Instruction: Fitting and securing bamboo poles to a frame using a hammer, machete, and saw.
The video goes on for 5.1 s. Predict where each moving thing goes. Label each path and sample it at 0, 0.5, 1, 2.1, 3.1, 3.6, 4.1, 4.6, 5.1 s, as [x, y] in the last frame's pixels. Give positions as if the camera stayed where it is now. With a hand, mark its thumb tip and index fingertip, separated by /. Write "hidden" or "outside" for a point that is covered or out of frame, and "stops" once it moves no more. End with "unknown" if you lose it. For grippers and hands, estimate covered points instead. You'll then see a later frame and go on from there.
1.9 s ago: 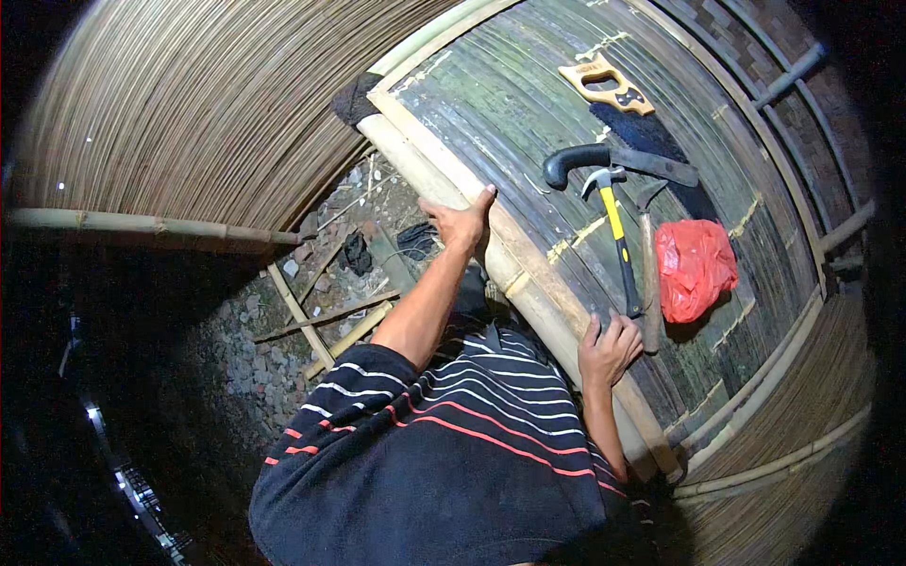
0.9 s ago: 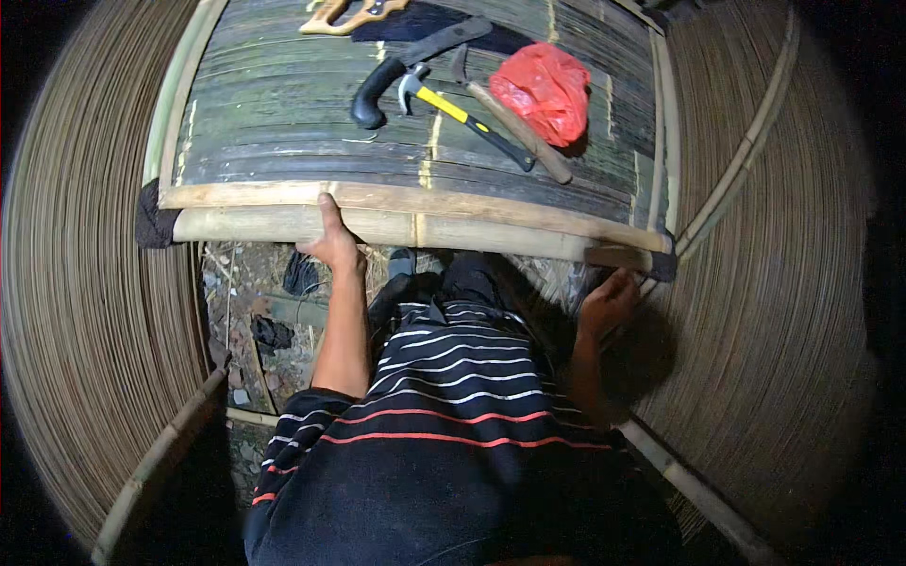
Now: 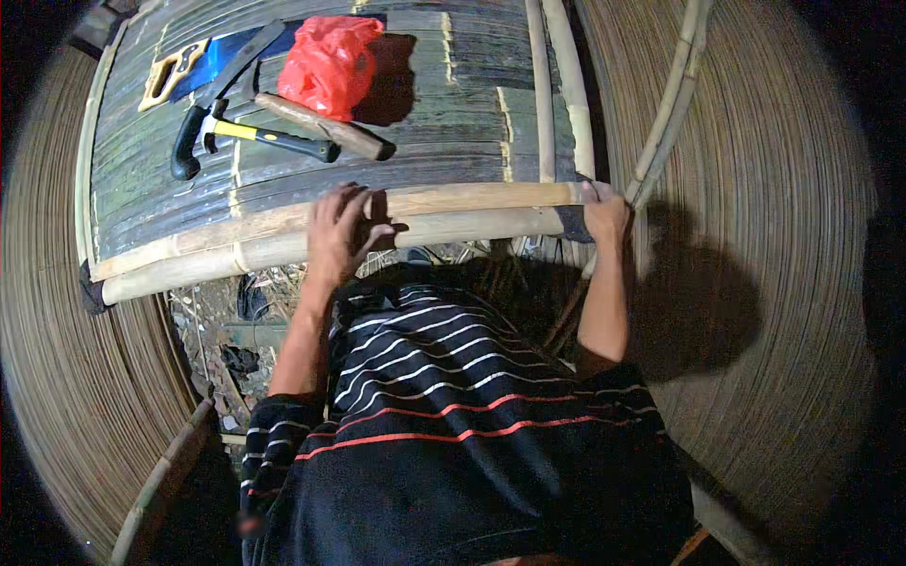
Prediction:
red plastic bag: [330, 65] [330, 65] [330, 65] [330, 65] [318, 72] [340, 94] [345, 86] [272, 93] [272, 93]
long flat pale bamboo strip: [319, 215] [341, 209] [320, 202] [284, 206] [256, 223] [261, 244] [269, 225] [219, 230] [173, 245]
left hand: [383, 227]/[367, 189] [397, 222]/[398, 178] [330, 226]/[274, 246] [187, 230]/[197, 279] [173, 237]/[177, 286] [173, 252]/[179, 299] [174, 240]/[179, 283] [166, 252]/[139, 293] [158, 252]/[146, 238]
right hand: [589, 183]/[596, 184] [583, 180]/[586, 186] [586, 176]/[611, 172] [484, 150]/[497, 141] [369, 33]/[377, 26] [365, 73]/[355, 76] [376, 64]/[369, 60] [360, 3]/[379, 1] [141, 230]/[137, 230]

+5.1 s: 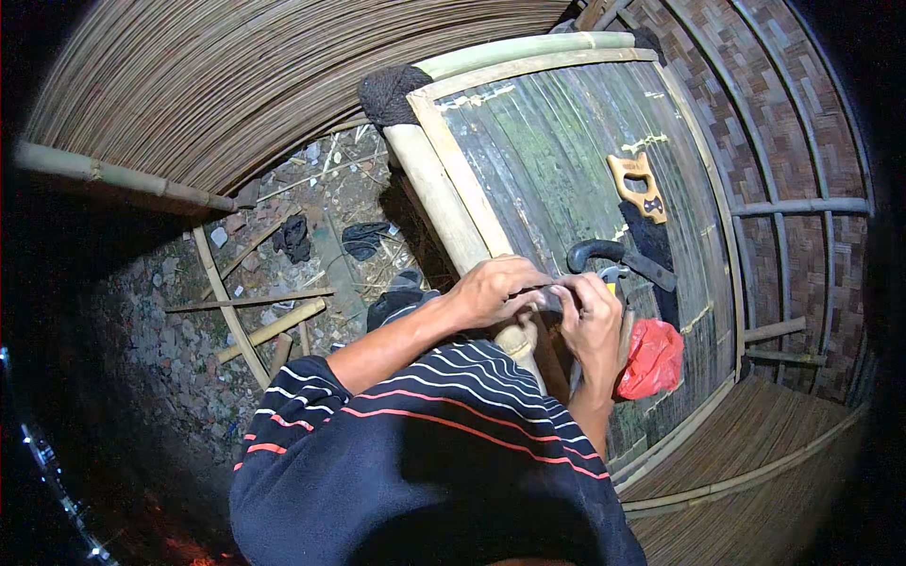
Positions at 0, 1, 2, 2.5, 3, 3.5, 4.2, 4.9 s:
yellow and black claw hammer: [612, 287] [603, 308] [535, 273] [530, 265] [502, 220] [492, 215] [506, 216] [531, 210]
left hand: [533, 295]/[549, 282] [447, 155]/[448, 150] [452, 153]/[454, 148] [457, 165]/[457, 159] [457, 165]/[459, 159] [456, 165]/[458, 158] [448, 136]/[374, 146] [444, 136]/[370, 147]
right hand: [564, 288]/[565, 283] [598, 309]/[602, 315] [529, 280]/[522, 270] [522, 273]/[518, 264] [496, 233]/[511, 200] [487, 232]/[499, 194] [498, 223]/[509, 203] [511, 214]/[535, 195]

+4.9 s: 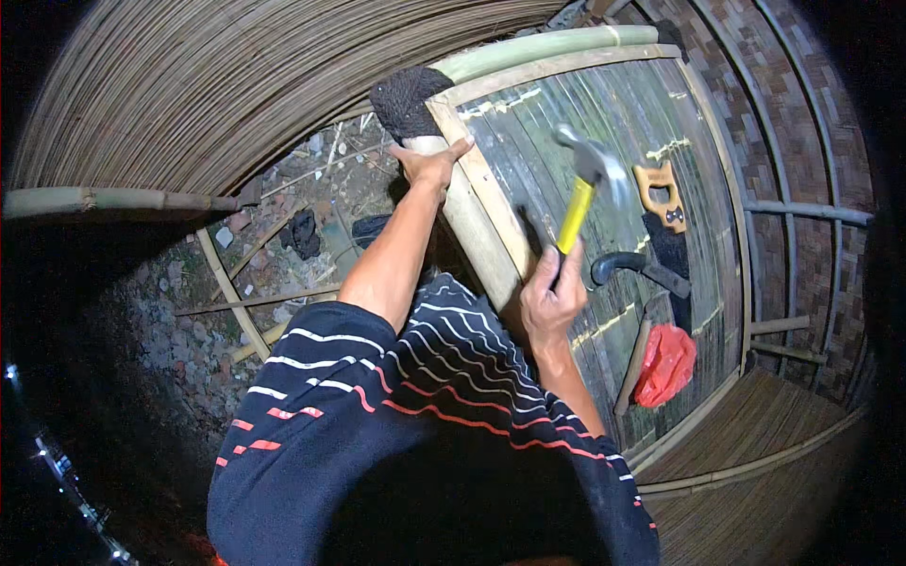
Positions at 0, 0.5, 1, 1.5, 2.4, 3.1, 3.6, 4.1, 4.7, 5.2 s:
yellow and black claw hammer: [568, 241] [517, 240] [514, 240] [529, 237] [542, 236] [597, 287] [590, 299] stops
long flat pale bamboo strip: [524, 263] [524, 263] [524, 263] [524, 263] [524, 263] [524, 263] [524, 263] [626, 391] [630, 399] [613, 402]
left hand: [470, 144]/[389, 153] [473, 145]/[393, 154] [477, 145]/[397, 152] [472, 146]/[391, 154] [469, 141]/[389, 151] [508, 191]/[478, 139] [524, 289]/[519, 239] [536, 398]/[568, 341] [538, 403]/[576, 359] [539, 399]/[581, 362]
right hand: [550, 248]/[574, 229] [514, 261]/[527, 239] [511, 255]/[525, 230] [512, 246]/[530, 218] [535, 244]/[558, 217] [590, 301]/[608, 294] [585, 357]/[609, 353] [594, 404]/[607, 399] [606, 425]/[617, 426] [608, 423]/[618, 423]

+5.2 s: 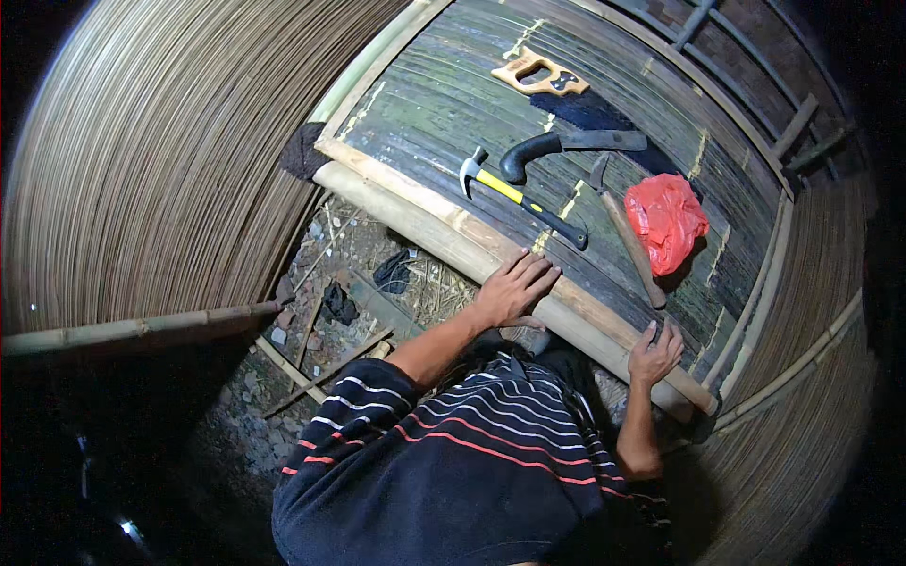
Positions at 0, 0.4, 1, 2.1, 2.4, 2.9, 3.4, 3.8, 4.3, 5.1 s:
long flat pale bamboo strip: [512, 255] [525, 266] [575, 297] [619, 328] [620, 333] [601, 319] [618, 326] [620, 330] [608, 323] [633, 341]
left hand: [544, 329]/[559, 266] [567, 326]/[564, 264] [623, 358]/[629, 313] [648, 376]/[654, 340] [654, 377]/[656, 342] [657, 378]/[661, 343] [659, 373]/[661, 343] [658, 356]/[646, 333] [668, 354]/[604, 376] [673, 382]/[686, 356]
right hand: [654, 324]/[668, 319] [652, 323]/[665, 317] [667, 385]/[685, 365] [726, 396]/[722, 397] [730, 396]/[721, 397] [730, 389]/[725, 395] [728, 388]/[724, 394] [726, 377]/[727, 375] [710, 362]/[728, 341] [704, 346]/[728, 328]

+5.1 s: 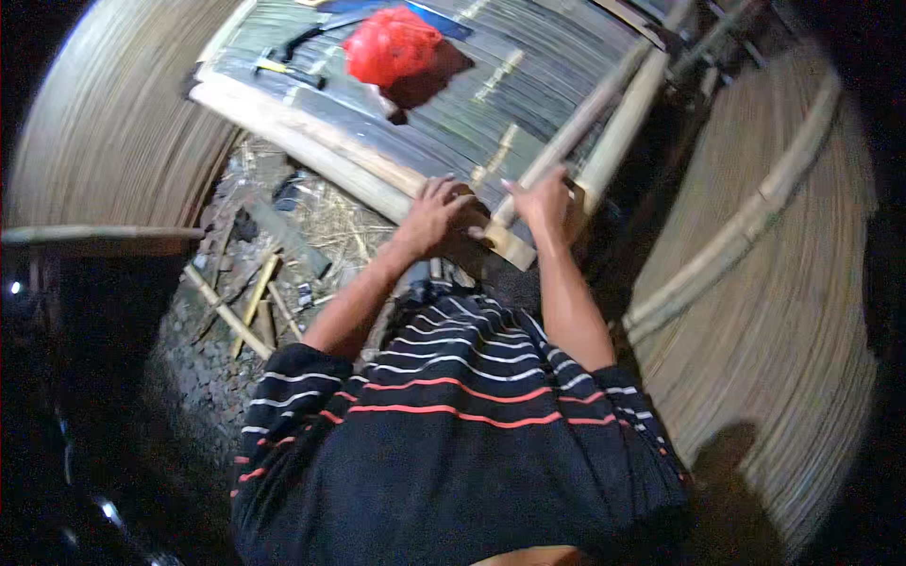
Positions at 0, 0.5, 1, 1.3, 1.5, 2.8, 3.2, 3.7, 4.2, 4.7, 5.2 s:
long flat pale bamboo strip: [362, 153] [371, 162] [371, 159] [372, 159] [375, 154] [373, 159] [374, 163] [375, 163] [376, 166] [370, 159] [372, 156]
shorter pale bamboo strip: [575, 127] [587, 143] [587, 146] [589, 143] [589, 143] [589, 143] [588, 143] [590, 140] [581, 134] [579, 137] [585, 144]
left hand: [466, 229]/[471, 191] [456, 218]/[471, 194] [457, 226]/[471, 193] [462, 228]/[472, 196] [467, 232]/[445, 174] [455, 198]/[409, 212] [454, 200]/[403, 223] [455, 198]/[398, 224] [449, 209]/[409, 215] [465, 229]/[479, 200] [459, 221]/[475, 200]
right hand: [507, 185]/[557, 173] [533, 200]/[572, 194] [535, 209]/[573, 196] [537, 235]/[586, 207] [524, 270]/[577, 225] [525, 259]/[567, 225] [530, 235]/[573, 216] [534, 220]/[572, 211] [539, 213]/[567, 203] [544, 193]/[580, 191] [552, 178]/[584, 181]

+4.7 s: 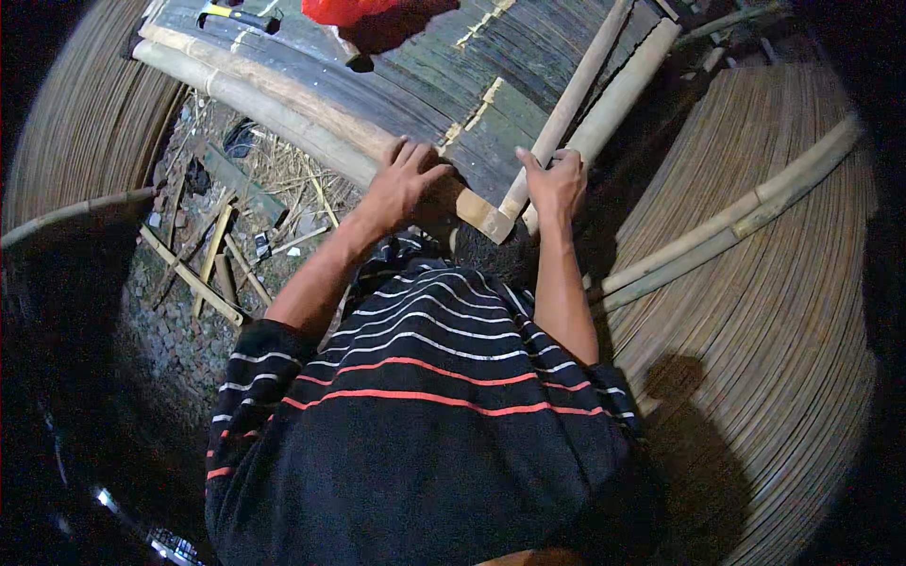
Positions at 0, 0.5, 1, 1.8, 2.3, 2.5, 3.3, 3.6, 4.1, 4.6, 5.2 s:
left hand: [433, 190]/[450, 158] [425, 180]/[445, 157] [431, 170]/[452, 150] [375, 134]/[319, 162] [400, 144]/[355, 157] [399, 143]/[358, 156] [397, 142]/[352, 152] [395, 143]/[349, 149] [466, 148]/[464, 112] [477, 164]/[486, 128] [478, 155]/[481, 124]
right hand: [524, 152]/[564, 152] [534, 136]/[568, 140] [550, 125]/[581, 129] [505, 224]/[561, 207] [498, 227]/[552, 211] [498, 226]/[553, 209] [497, 224]/[555, 210] [498, 224]/[555, 208] [495, 225]/[553, 205] [493, 228]/[546, 209] [514, 187]/[567, 198]

